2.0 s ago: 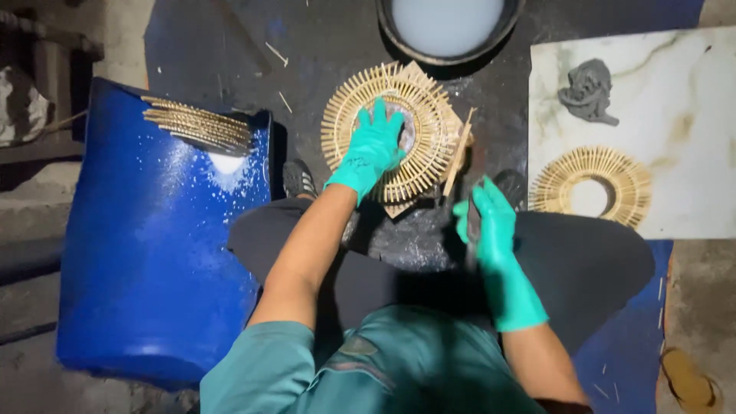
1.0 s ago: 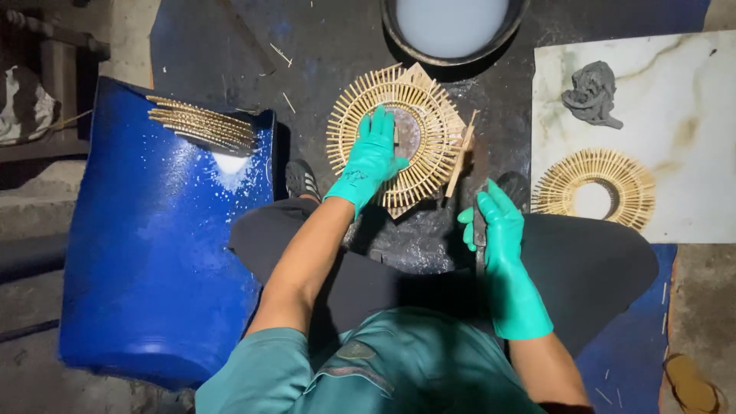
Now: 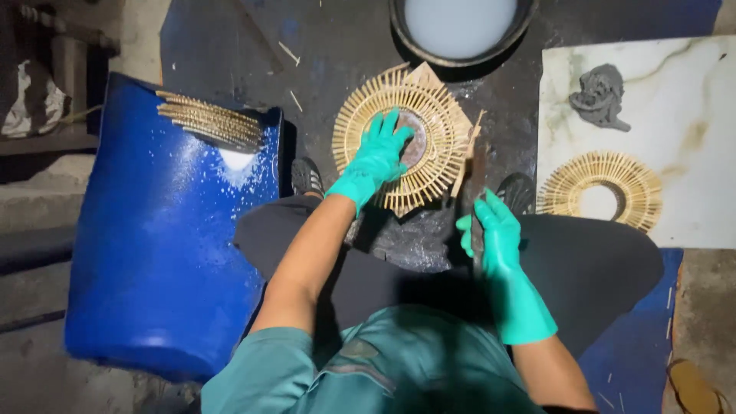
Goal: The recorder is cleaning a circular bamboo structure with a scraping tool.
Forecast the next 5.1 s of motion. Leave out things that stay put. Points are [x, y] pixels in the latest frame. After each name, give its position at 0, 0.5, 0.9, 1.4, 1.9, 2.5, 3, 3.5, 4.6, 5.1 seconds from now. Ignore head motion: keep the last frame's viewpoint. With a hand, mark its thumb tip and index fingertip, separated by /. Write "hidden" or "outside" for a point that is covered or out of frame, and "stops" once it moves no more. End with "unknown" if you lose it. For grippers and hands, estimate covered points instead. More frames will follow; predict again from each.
spoked bamboo ring: [399, 139] [398, 144] [387, 144] [383, 142] [390, 143] [388, 139] [397, 143] [402, 143] [396, 156] [398, 150]
long dark metal blade: [477, 207] [477, 227] [541, 219] [506, 218] [501, 228] [500, 223] [506, 228] [536, 211] hidden hidden
left hand: [401, 172]/[410, 134] [401, 172]/[389, 125] [393, 165]/[389, 123] [384, 166]/[399, 132] [387, 168]/[402, 132] [407, 168]/[402, 121] [404, 171]/[411, 135] [390, 159]/[384, 129] [375, 136]/[362, 128] [379, 130]/[377, 139]
right hand: [475, 205]/[474, 191] [477, 205]/[478, 191] [492, 192]/[481, 171] [445, 194]/[438, 181] [444, 196]/[439, 185] [450, 197]/[446, 185] [457, 199]/[451, 184] [483, 188]/[478, 186] [434, 116]/[455, 122] [406, 120]/[429, 128]

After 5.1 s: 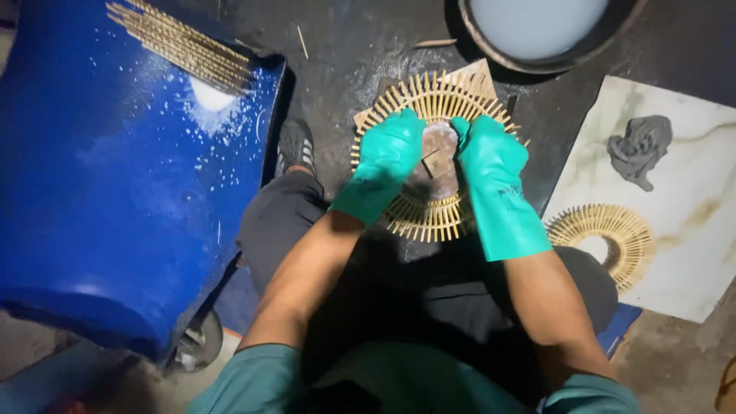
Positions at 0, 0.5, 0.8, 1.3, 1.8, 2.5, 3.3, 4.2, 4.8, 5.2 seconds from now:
spoked bamboo ring: [435, 156] [446, 152] [442, 153] [423, 125] [428, 144] [430, 141] [430, 170] [441, 163] [441, 165] [441, 176]
long dark metal blade: hidden [509, 219] [509, 219] [509, 219] [509, 219] [509, 219] [509, 219] [509, 219] [513, 183] [581, 195]
wooden stick tool: [545, 232] [545, 232] [545, 232] [545, 232] [545, 232] [545, 232] [545, 232] [545, 232] [529, 190] [568, 250]
round brown disc: [435, 161] [435, 161] [435, 161] [435, 161] [435, 161] [429, 145] [422, 170] [439, 167] [438, 167] [440, 175]
left hand: [420, 127]/[414, 135] [451, 221]/[454, 176] [432, 228]/[458, 203] [335, 144]/[325, 109] [359, 152]/[355, 135] [428, 190]/[439, 115] [426, 182]/[430, 153] [384, 150]/[360, 137] [439, 197]/[422, 132] [467, 175]/[458, 128]
right hand: [455, 124]/[477, 140] [568, 101]/[579, 113] [559, 115]/[570, 123] [511, 148]/[502, 134] [487, 143]/[490, 146] [483, 146]/[491, 152] [545, 135]/[554, 138] [528, 154]/[519, 162] [494, 189]/[513, 192] [548, 206]/[536, 213]

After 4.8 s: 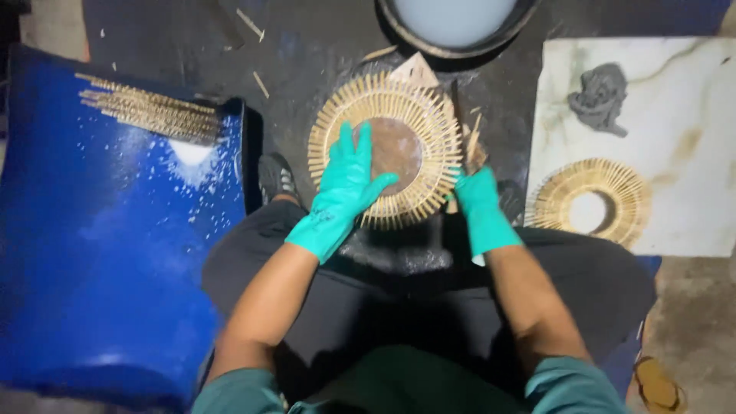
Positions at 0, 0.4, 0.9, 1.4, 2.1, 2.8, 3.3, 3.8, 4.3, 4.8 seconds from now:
spoked bamboo ring: [386, 151] [383, 159] [398, 147] [376, 143] [380, 135] [379, 132] [378, 136] [377, 129] [378, 134] [382, 128]
long dark metal blade: [462, 155] [493, 140] [563, 135] [504, 147] [491, 132] [538, 223] [523, 126] [571, 137] [564, 175] [517, 127]
wooden stick tool: [468, 155] [474, 172] [419, 178] [453, 153] [455, 148] [430, 195] [457, 146] [456, 160] [439, 174] [455, 149]
round brown disc: [385, 154] [383, 159] [398, 146] [376, 143] [380, 137] [381, 134] [380, 136] [379, 129] [379, 134] [384, 129]
left hand: [392, 181]/[362, 124] [405, 152]/[386, 111] [397, 134]/[397, 135] [390, 170]/[364, 115] [387, 172]/[383, 110] [393, 173]/[388, 113] [395, 174]/[384, 112] [393, 172]/[388, 114] [387, 176]/[395, 122] [393, 176]/[389, 114]
right hand: [453, 167]/[473, 167] [485, 165]/[479, 175] [516, 171]/[521, 162] [472, 155]/[486, 157] [477, 150]/[486, 151] [461, 188]/[457, 176] [484, 151]/[503, 151] [480, 165]/[487, 161] [472, 167]/[473, 158] [473, 153]/[485, 153]

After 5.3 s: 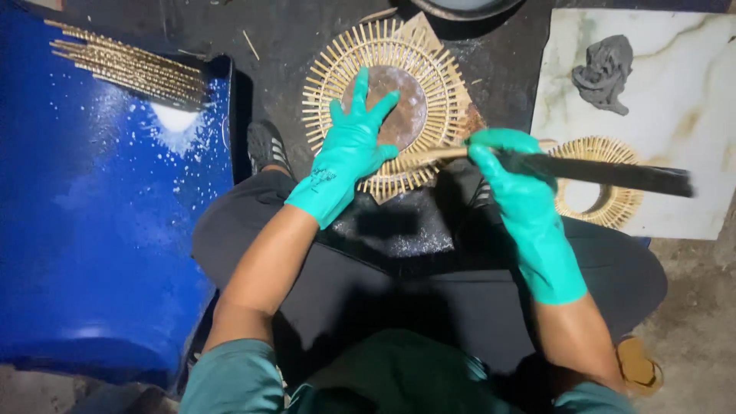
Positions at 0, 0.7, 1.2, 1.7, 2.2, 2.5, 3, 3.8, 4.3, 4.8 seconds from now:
spoked bamboo ring: [381, 107] [385, 111] [385, 108] [389, 105] [391, 115] [388, 112] [391, 113] stops
long dark metal blade: [569, 169] [550, 113] [591, 156] [593, 171] [531, 115] [544, 111] [489, 234] [478, 245] [483, 248] [475, 228]
wooden stick tool: [449, 153] [472, 128] [470, 145] [452, 154] [464, 132] [464, 133] [463, 210] [448, 233] [456, 229] [451, 209]
round brown disc: [384, 107] [387, 111] [388, 108] [389, 107] [389, 117] [387, 114] [390, 114] stops
left hand: [395, 157]/[397, 95] [396, 157]/[392, 94] [397, 154]/[394, 94] [393, 157]/[399, 98] [397, 161]/[395, 100] [395, 161]/[398, 100] [404, 158]/[397, 96] [404, 160]/[399, 97] [401, 165]/[409, 107] [394, 168]/[412, 117]
right hand: [478, 153]/[484, 140] [500, 131]/[512, 140] [492, 142]/[492, 138] [480, 153]/[484, 144] [493, 132]/[510, 131] [491, 139]/[509, 134] [498, 202]/[491, 187] [479, 210]/[467, 206] [478, 208]/[464, 192] [481, 201]/[465, 195]

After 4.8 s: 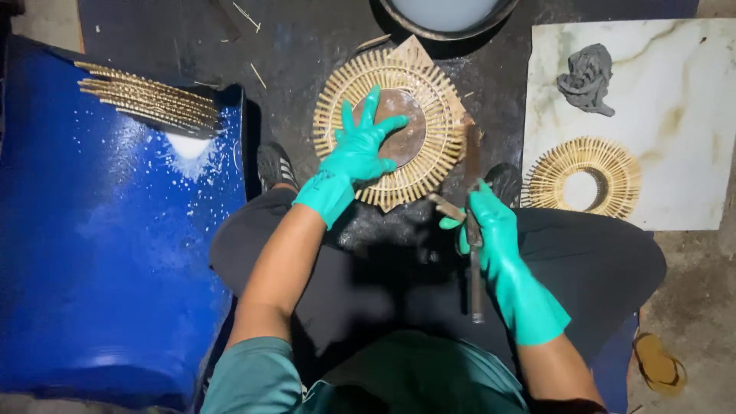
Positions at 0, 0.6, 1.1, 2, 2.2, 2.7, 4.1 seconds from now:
long dark metal blade: [474, 224] [494, 245] [449, 252] [520, 131] [504, 123] [499, 120] [485, 115]
wooden stick tool: [450, 208] [483, 216] [433, 234] [463, 146] [457, 138] [463, 135] [453, 135]
left hand: [392, 175]/[405, 126] [406, 168]/[381, 107] [407, 166]/[376, 107] [398, 171]/[383, 109] [398, 168]/[384, 105] [394, 166]/[385, 108] [399, 166]/[393, 105]
right hand: [476, 198]/[462, 194] [489, 205]/[482, 204] [449, 223]/[450, 207] [486, 153]/[504, 150] [474, 152]/[499, 144] [479, 144]/[503, 144] [469, 141]/[493, 139]

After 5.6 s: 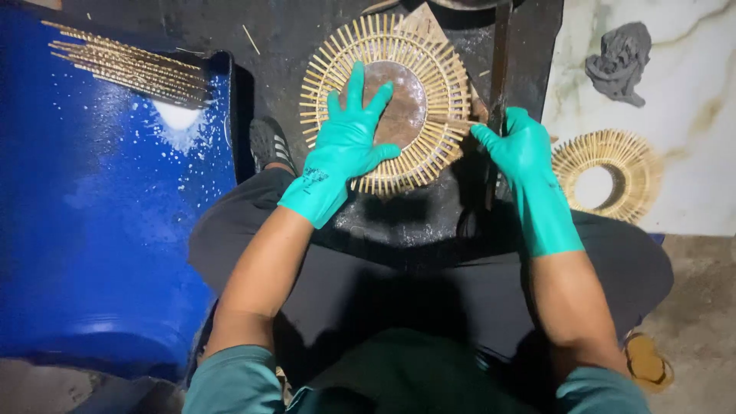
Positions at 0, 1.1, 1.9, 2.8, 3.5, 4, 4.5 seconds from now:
long dark metal blade: [497, 106] [495, 107] [508, 105] [522, 219] [538, 225] [544, 210] [526, 216]
wooden stick tool: [460, 123] [461, 130] [467, 121] [437, 192] [453, 192] [460, 178] [450, 184]
left hand: [395, 157]/[389, 86] [387, 162]/[396, 96] [396, 156]/[400, 91] [393, 154]/[398, 92] [392, 158]/[403, 105] [376, 161]/[403, 111] [389, 164]/[400, 106]
right hand: [475, 130]/[500, 125] [478, 135]/[509, 134] [488, 129]/[518, 122] [455, 198]/[453, 174] [469, 198]/[463, 175] [477, 188]/[478, 163] [469, 204]/[456, 178]

